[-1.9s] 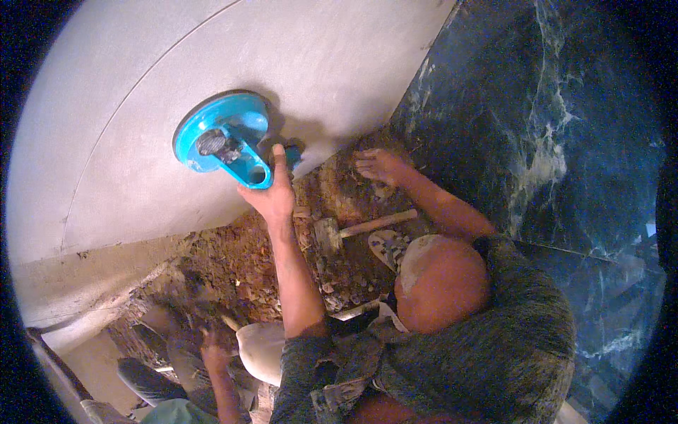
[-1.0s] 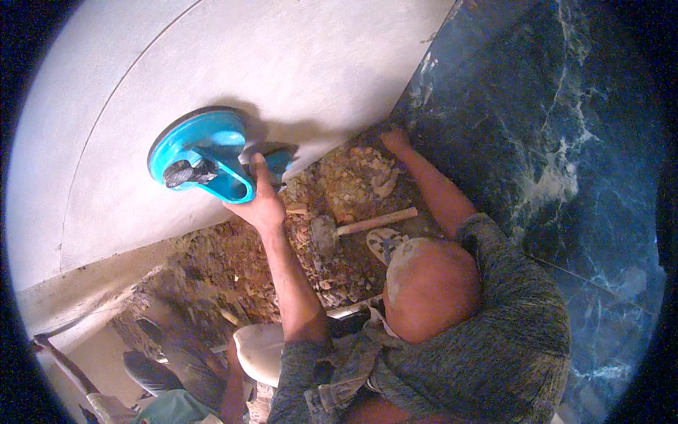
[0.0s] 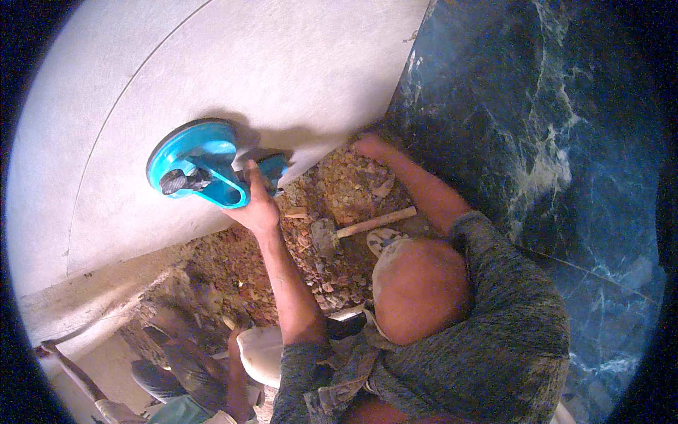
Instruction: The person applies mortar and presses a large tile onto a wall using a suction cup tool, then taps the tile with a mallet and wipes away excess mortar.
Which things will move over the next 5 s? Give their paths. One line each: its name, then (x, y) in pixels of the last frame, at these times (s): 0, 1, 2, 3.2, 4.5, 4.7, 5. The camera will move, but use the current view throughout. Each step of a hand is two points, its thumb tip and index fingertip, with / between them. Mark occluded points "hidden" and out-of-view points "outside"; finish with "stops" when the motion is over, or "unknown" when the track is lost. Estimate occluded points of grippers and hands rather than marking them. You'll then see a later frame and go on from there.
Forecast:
left hand: (252, 163)/(248, 174) (252, 159)/(244, 162) (242, 164)/(235, 166) (247, 164)/(232, 165) (241, 160)/(227, 164) (236, 166)/(223, 168) (243, 164)/(227, 165)
right hand: (353, 146)/(354, 146) (359, 154)/(355, 146) (259, 166)/(250, 169) outside (382, 12)/outside (407, 44)/(440, 4) (415, 27)/outside

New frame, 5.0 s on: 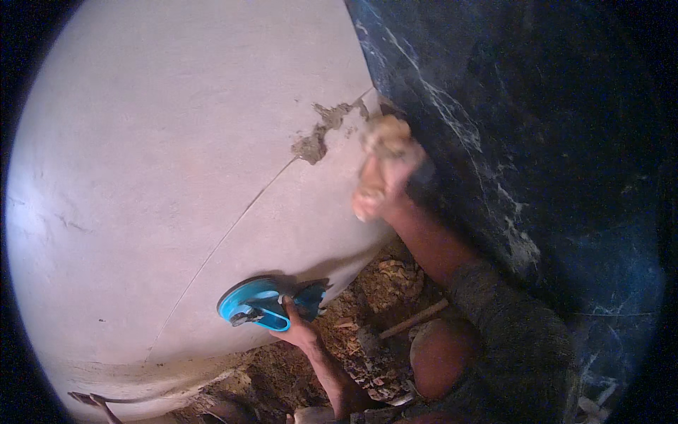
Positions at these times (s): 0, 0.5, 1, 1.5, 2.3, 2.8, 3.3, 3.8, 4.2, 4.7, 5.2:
thin flat stick: hidden hidden hidden hidden hidden hidden hidden hidden (180, 423) (180, 423) (281, 389)
left hand: (286, 298)/(274, 299) (287, 297)/(269, 299) (285, 297)/(269, 300) (281, 300)/(269, 301) (286, 293)/(284, 296) (284, 296)/(279, 297) (283, 297)/(283, 303) (286, 294)/(280, 299) (304, 291)/(307, 293) (303, 287)/(302, 292) (284, 285)/(280, 289)
right hand: (366, 199)/(379, 144) (369, 192)/(383, 137) (373, 176)/(388, 123) (375, 241)/(371, 209) (421, 307)/(422, 292) (423, 276)/(429, 264) (384, 328)/(380, 315) (365, 324)/(359, 318) (373, 319)/(362, 311) (315, 374)/(298, 360) (316, 352)/(310, 345)

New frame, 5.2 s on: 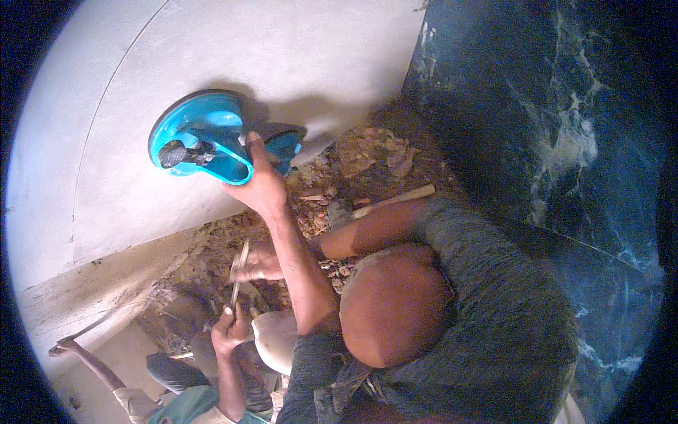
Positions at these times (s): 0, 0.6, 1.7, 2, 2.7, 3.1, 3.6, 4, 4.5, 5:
thin flat stick: (239, 273) (381, 192) (391, 120) (385, 116) (397, 124) (407, 115) (395, 113) (402, 118) (403, 119) (401, 125)
left hand: (249, 133)/(244, 140) (252, 133)/(255, 141) (253, 137)/(250, 141) (251, 136)/(247, 140) (250, 134)/(255, 145) (248, 135)/(247, 140) (247, 143)/(249, 153) (242, 144)/(245, 154) (242, 141)/(247, 151) (237, 148)/(242, 157)
right hand: (276, 228)/(270, 221) (376, 187)/(371, 190) (412, 131)/(412, 130) (399, 124)/(401, 123) (407, 134)/(407, 132) (415, 130)/(415, 129) (400, 140)/(402, 139) (406, 148)/(408, 134) (402, 142)/(407, 133) (404, 153)/(409, 143)

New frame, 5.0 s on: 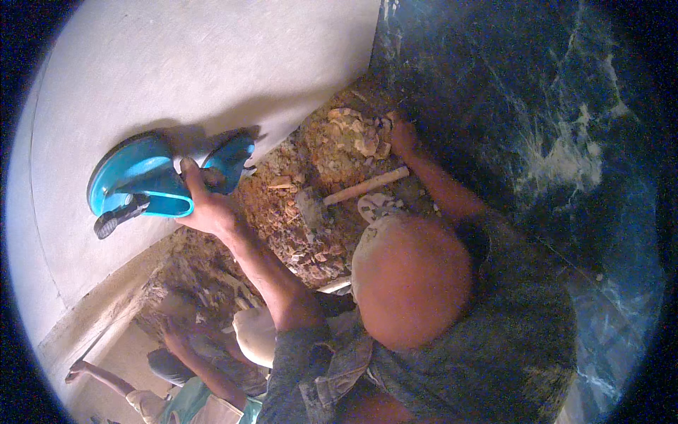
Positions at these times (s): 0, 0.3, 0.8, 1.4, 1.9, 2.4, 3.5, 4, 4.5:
thin flat stick: (375, 108) (374, 105) (374, 106) (370, 105) (369, 105) (380, 118) stops
left hand: (184, 164)/(191, 171) (186, 158)/(190, 164) (186, 153)/(194, 163) (186, 155)/(186, 163) (267, 175)/(236, 188) (365, 106)/(354, 87) (363, 105)/(354, 88) (363, 117)/(354, 103) (364, 111)/(357, 99)

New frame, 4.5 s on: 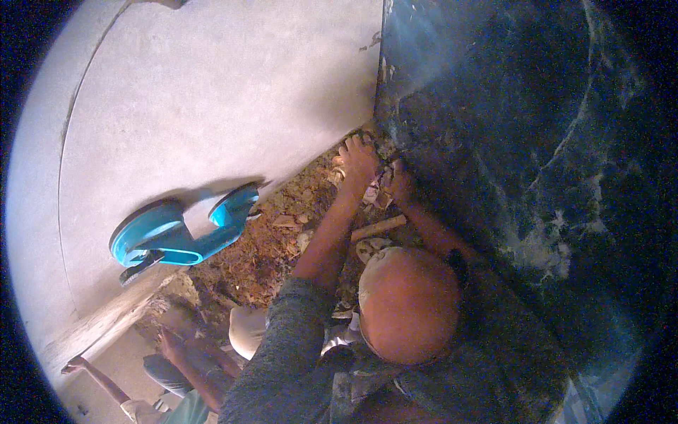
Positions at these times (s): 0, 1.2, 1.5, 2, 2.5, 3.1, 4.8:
left hand: (371, 155)/(365, 143) (388, 153)/(386, 144) (383, 154)/(378, 143) (355, 174)/(349, 161) (333, 190)/(322, 178) (372, 192)/(351, 182) (369, 207)/(358, 183)

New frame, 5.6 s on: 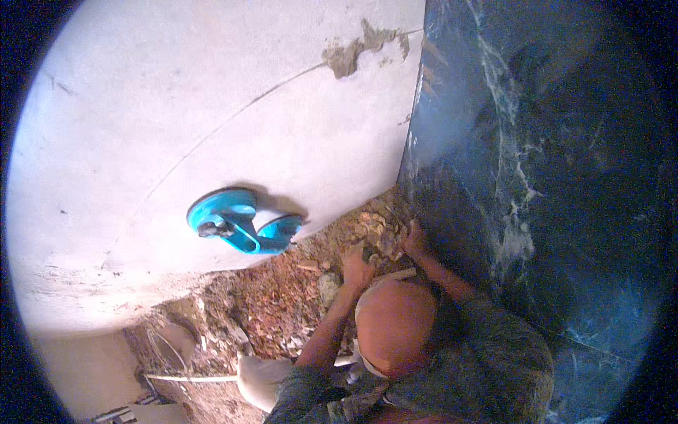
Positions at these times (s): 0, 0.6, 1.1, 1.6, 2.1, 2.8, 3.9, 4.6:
wooden-handled mallet: (366, 282) (366, 282) (366, 282) (366, 282) (335, 290) (331, 303) (428, 279) (419, 262)
thin flat stick: (402, 219) (401, 220) (403, 220) (417, 233) hidden hidden hidden hidden
left hand: (375, 257)/(361, 242) (362, 249)/(349, 238) (369, 255)/(357, 243) (348, 258)/(335, 239) (261, 298)/(255, 285) (258, 357)/(242, 352) (392, 263)/(397, 244) (406, 247)/(416, 229)
right hand: (404, 228)/(410, 223) (404, 229)/(412, 221) (408, 237)/(414, 225) (419, 267)/(428, 256) (383, 280)/(384, 263) (377, 282)/(375, 266) (436, 296)/(428, 298) (421, 278)/(420, 273)

